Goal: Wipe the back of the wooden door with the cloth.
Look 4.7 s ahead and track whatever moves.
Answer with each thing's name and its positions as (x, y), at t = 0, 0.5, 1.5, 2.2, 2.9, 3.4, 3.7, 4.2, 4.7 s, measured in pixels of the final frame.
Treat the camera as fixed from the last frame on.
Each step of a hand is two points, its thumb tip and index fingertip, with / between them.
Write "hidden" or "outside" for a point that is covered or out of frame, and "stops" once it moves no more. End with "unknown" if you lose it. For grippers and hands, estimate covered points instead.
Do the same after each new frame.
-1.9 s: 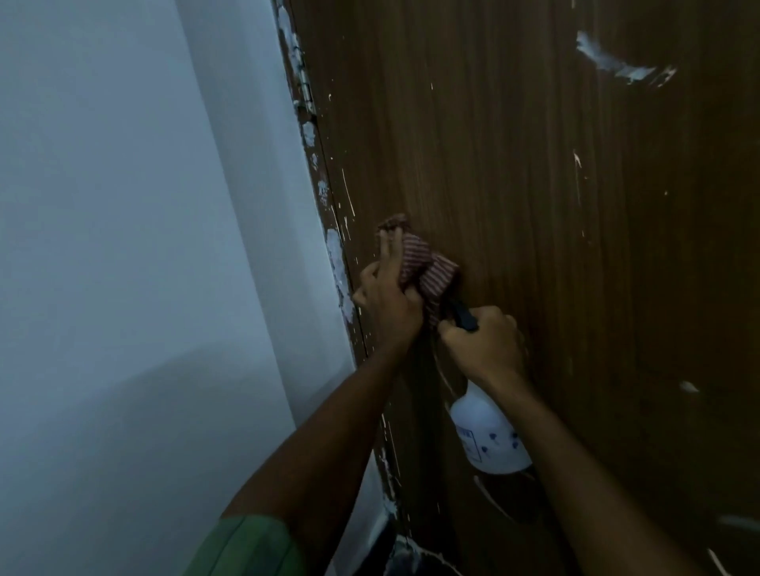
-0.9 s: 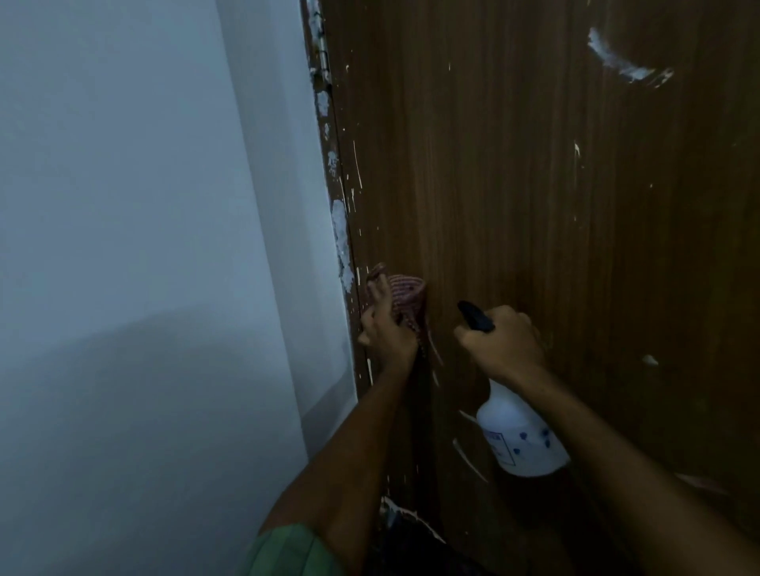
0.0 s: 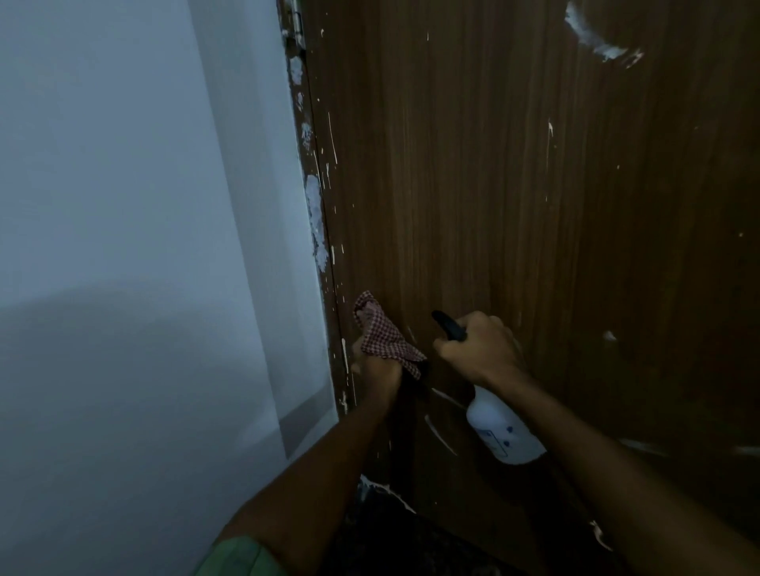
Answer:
red checkered cloth: (385, 335) (401, 312) (379, 355) (349, 363) (422, 344) (460, 341) (469, 341) (534, 386) (571, 389)
white spray bottle with black nozzle: (501, 416) (542, 422) (538, 444) (475, 451) (515, 463) (535, 478) (577, 482) (658, 507) (747, 533)
left hand: (390, 359)/(376, 348) (408, 323)/(371, 304) (389, 366)/(362, 352) (364, 372)/(356, 370) (438, 360)/(405, 322) (458, 351)/(437, 310) (475, 372)/(469, 322) (514, 425)/(547, 379) (543, 416)/(594, 380)
right hand: (436, 341)/(449, 350) (477, 335)/(495, 348) (456, 365)/(471, 365) (410, 383)/(419, 379) (450, 387)/(464, 395) (467, 393)/(483, 399) (519, 379)/(530, 396) (576, 389)/(598, 413) (644, 392)/(668, 415)

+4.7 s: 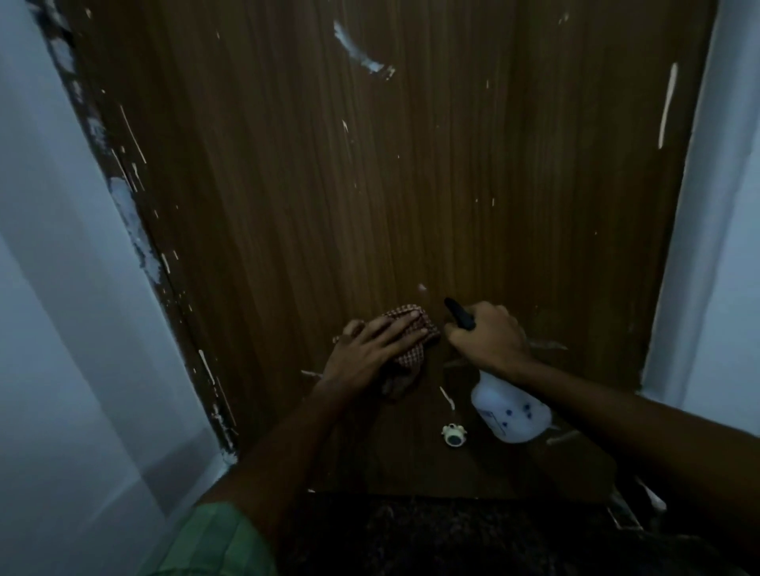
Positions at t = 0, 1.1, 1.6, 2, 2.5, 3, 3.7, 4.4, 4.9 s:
red checkered cloth: (406, 338) (420, 254) (442, 282) (447, 275) (505, 252) (525, 243) (581, 273) (610, 278) (625, 252)
white spray bottle with black nozzle: (508, 399) (578, 418) (601, 402) (591, 405) (620, 412) (613, 411) (627, 407) (669, 430) (666, 436)
left hand: (392, 366)/(418, 326) (411, 278)/(401, 225) (429, 298)/(438, 250) (431, 292)/(439, 240) (492, 275)/(499, 219) (523, 270)/(522, 213) (585, 320)/(600, 261) (589, 320)/(617, 257) (607, 291)/(630, 233)
right hand: (446, 325)/(460, 337) (507, 339)/(520, 345) (521, 325)/(533, 332) (533, 320)/(546, 335) (560, 325)/(571, 342) (555, 323)/(570, 340) (598, 312)/(605, 335) (626, 331)/(642, 357) (631, 340)/(647, 367)

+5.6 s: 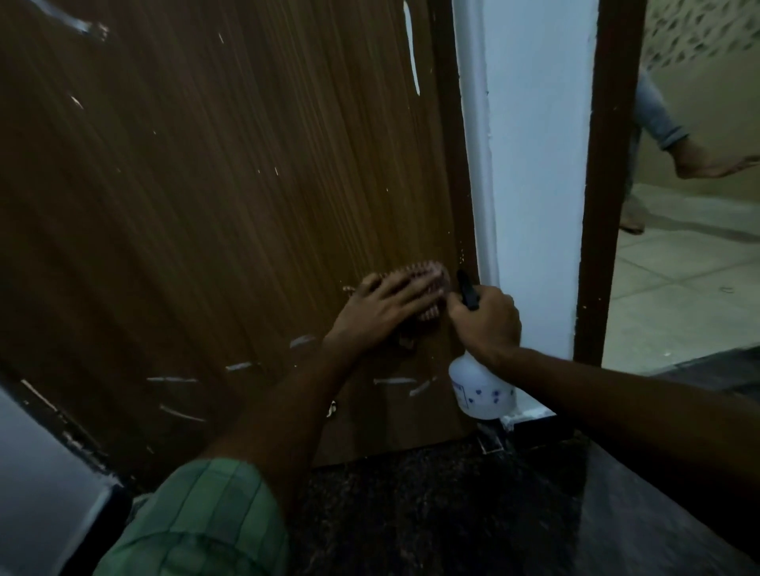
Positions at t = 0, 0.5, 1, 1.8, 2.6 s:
red checkered cloth: (422, 291) (424, 289) (428, 286) (416, 364) (344, 362)
white spray bottle with black nozzle: (481, 379) (485, 397) (491, 403) (474, 409) (425, 400)
left hand: (401, 332)/(434, 283) (408, 312)/(430, 271) (408, 307)/(426, 262) (386, 364)/(424, 347) (325, 362)/(357, 347)
right hand: (451, 295)/(460, 318) (442, 316)/(453, 335) (445, 327)/(459, 343) (436, 331)/(445, 347) (383, 332)/(398, 348)

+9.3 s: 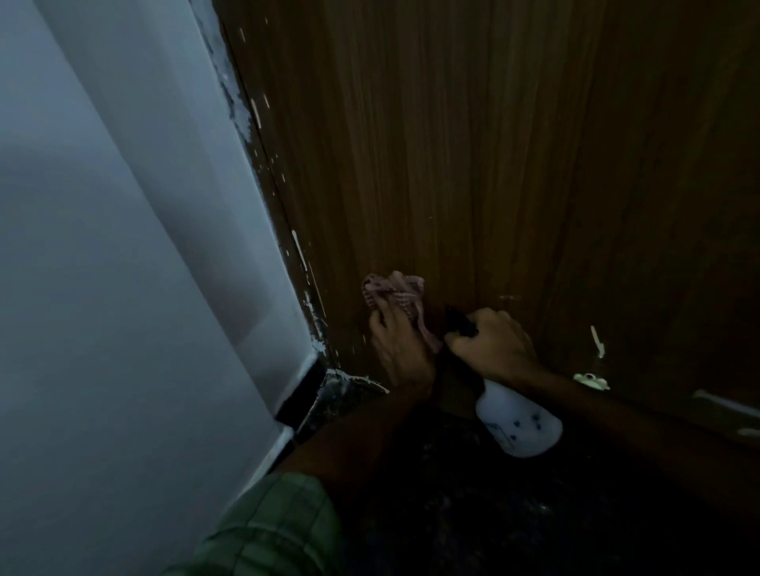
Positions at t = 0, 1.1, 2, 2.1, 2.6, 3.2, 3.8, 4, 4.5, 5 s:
red checkered cloth: (401, 299) (484, 315) (563, 311) (580, 287) (555, 285) (643, 347) (671, 425) (706, 376) (741, 369) (742, 369)
white spray bottle with black nozzle: (517, 412) (609, 450) (755, 498) (755, 502) outside outside outside outside outside outside
left hand: (431, 316)/(379, 280) (465, 330)/(498, 294) (534, 334)/(569, 284) (541, 309)/(573, 255) (528, 301)/(544, 245) (594, 356)/(666, 321) (634, 418)/(664, 421) (663, 361)/(740, 362) (681, 352)/outside (684, 358)/outside
right hand: (442, 332)/(459, 344) (521, 349)/(537, 362) (617, 377)/(635, 378) (623, 379)/(646, 391) (652, 405)/(674, 396) (716, 423)/(742, 426) outside outside outside outside

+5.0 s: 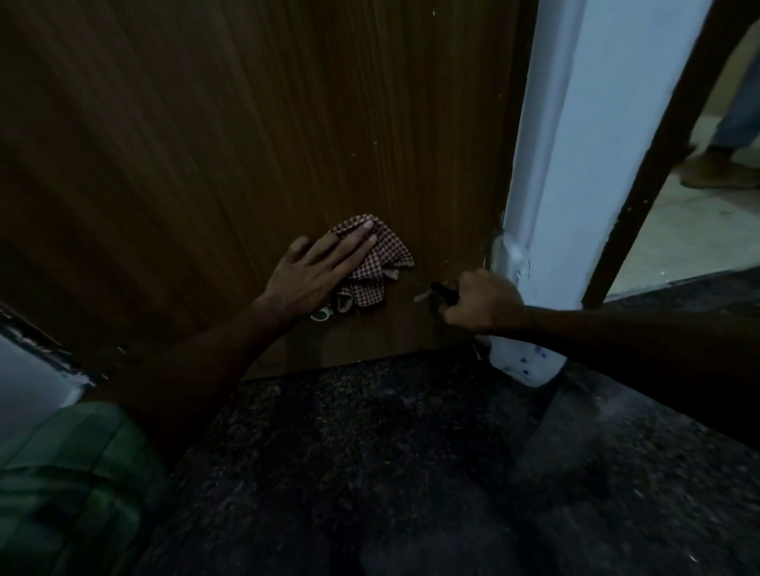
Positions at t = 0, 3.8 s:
red checkered cloth: (369, 259) (296, 344)
white spray bottle with black nozzle: (524, 355) (425, 366)
left hand: (342, 263)/(369, 238) (277, 351)/(303, 328)
right hand: (438, 309)/(454, 307) (349, 343)/(355, 330)

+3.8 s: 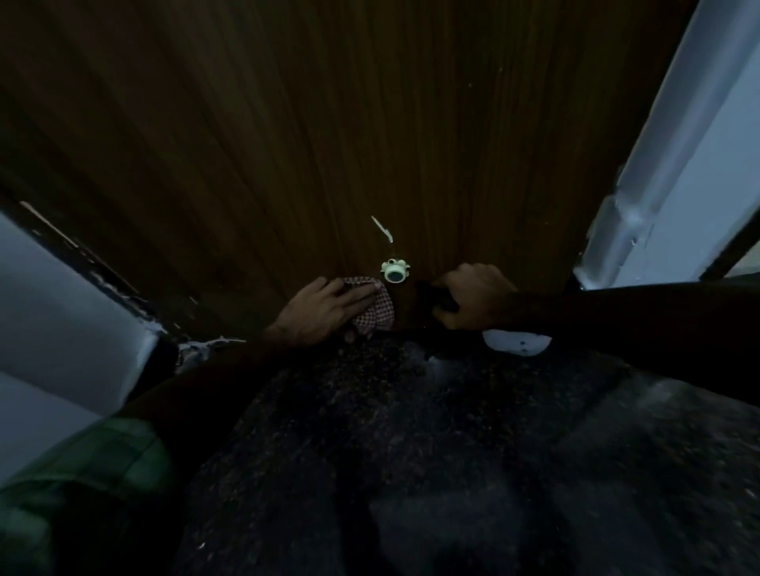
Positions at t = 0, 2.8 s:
white spray bottle with black nozzle: (514, 338) (345, 363)
right hand: (430, 309)/(434, 296) (278, 339)/(302, 339)

